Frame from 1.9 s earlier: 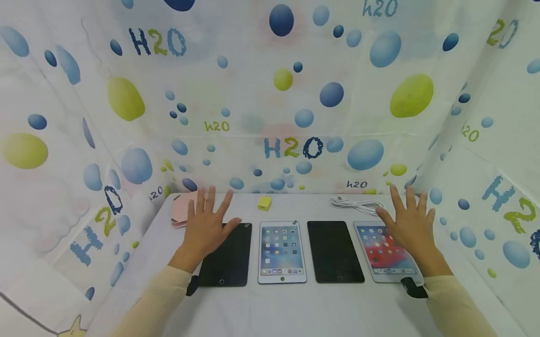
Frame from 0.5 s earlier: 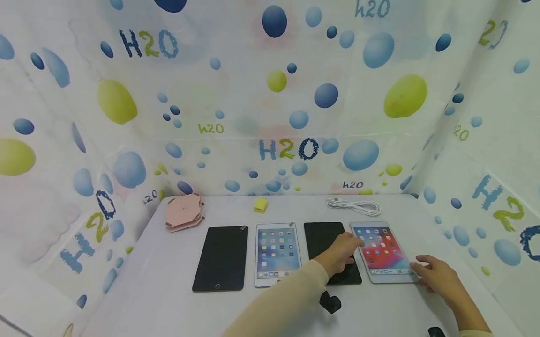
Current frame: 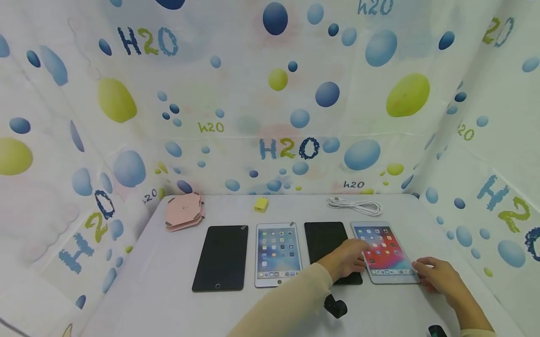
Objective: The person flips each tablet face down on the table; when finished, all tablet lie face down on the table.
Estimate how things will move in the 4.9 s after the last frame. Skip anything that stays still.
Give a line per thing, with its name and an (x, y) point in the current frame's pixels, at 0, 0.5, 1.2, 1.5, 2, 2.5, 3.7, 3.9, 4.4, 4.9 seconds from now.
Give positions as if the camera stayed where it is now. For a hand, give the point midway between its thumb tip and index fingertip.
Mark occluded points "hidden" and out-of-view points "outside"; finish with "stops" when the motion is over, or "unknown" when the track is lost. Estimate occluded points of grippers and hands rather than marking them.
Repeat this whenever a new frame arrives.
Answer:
gold tablet with red wallpaper: (384, 251) (385, 251) (387, 246) (388, 242) (386, 238) (381, 237) (386, 235) (387, 238) (385, 242) (386, 250)
left hand: (361, 247) (365, 246) (369, 247) (377, 251) (389, 249) (391, 240) (373, 238) (372, 242) (363, 252) (365, 264)
right hand: (409, 264) (407, 264) (410, 254) (408, 247) (400, 245) (391, 241) (404, 245) (398, 250) (399, 252) (401, 256)

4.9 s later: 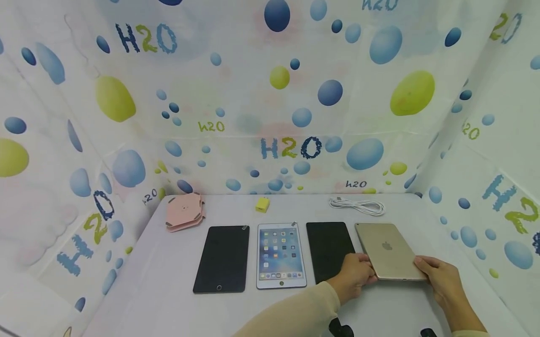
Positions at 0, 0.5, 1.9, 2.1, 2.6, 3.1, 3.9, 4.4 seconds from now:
left hand: (368, 265) (370, 266) (381, 264) (381, 263) (357, 250) (306, 230) (307, 242) (306, 242)
right hand: (404, 257) (410, 259) (411, 264) (411, 264) (410, 259) (382, 252) (360, 257) (356, 257)

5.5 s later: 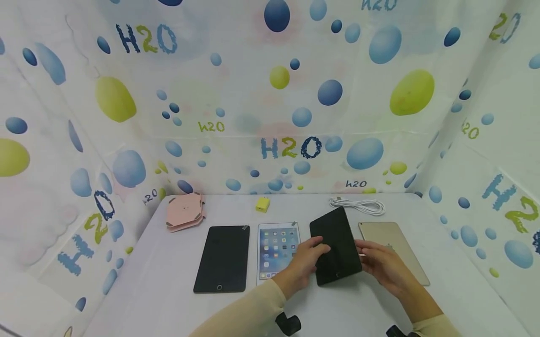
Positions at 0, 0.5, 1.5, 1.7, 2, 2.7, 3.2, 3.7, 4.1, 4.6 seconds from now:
left hand: (320, 242) (325, 235) (325, 238) (323, 238) (319, 236) (313, 239) (311, 243) (312, 250) (314, 249) (315, 247)
right hand: (350, 245) (338, 243) (326, 246) (326, 249) (331, 250) (345, 249) (351, 251) (354, 256) stops

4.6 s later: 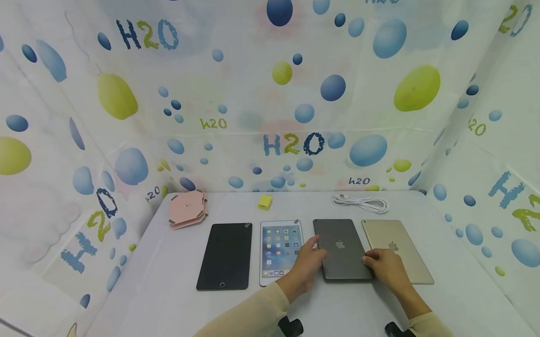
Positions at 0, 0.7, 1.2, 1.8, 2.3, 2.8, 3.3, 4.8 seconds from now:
left hand: (318, 245) (318, 247) (317, 248) (260, 238) (253, 242) (253, 242) (254, 243) (272, 245)
right hand: (358, 257) (358, 260) (358, 259) (341, 252) (315, 247) (310, 254) (309, 253) (292, 249)

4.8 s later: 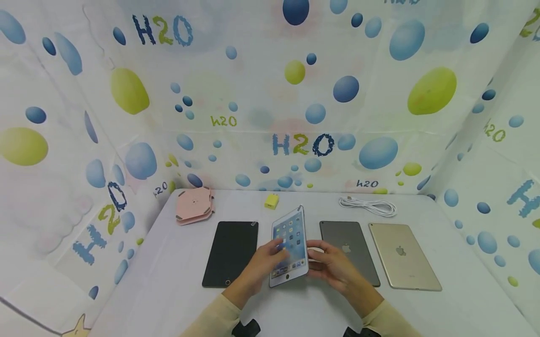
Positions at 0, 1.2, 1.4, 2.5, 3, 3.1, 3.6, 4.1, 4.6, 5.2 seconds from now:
left hand: (279, 245) (276, 239) (271, 236) (265, 234) (266, 245) (265, 246) (265, 249) (266, 254) (265, 263) (264, 265)
right hand: (299, 249) (279, 251) (276, 256) (302, 252) (306, 253) (306, 253) (306, 255) (305, 257) (304, 258) (303, 265)

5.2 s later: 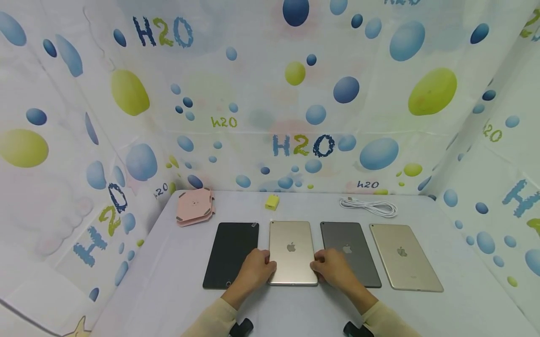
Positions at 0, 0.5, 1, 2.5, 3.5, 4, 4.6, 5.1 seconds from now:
black tablet with corner sticker: (233, 255) (233, 255) (233, 255) (233, 255) (232, 253) (230, 248) (224, 244) (220, 244)
left hand: (265, 267) (267, 267) (266, 261) (205, 241) (208, 244) (221, 246) (225, 240) (220, 238)
right hand: (304, 266) (306, 267) (307, 263) (257, 264) (249, 267) (240, 258) (228, 255) (220, 256)

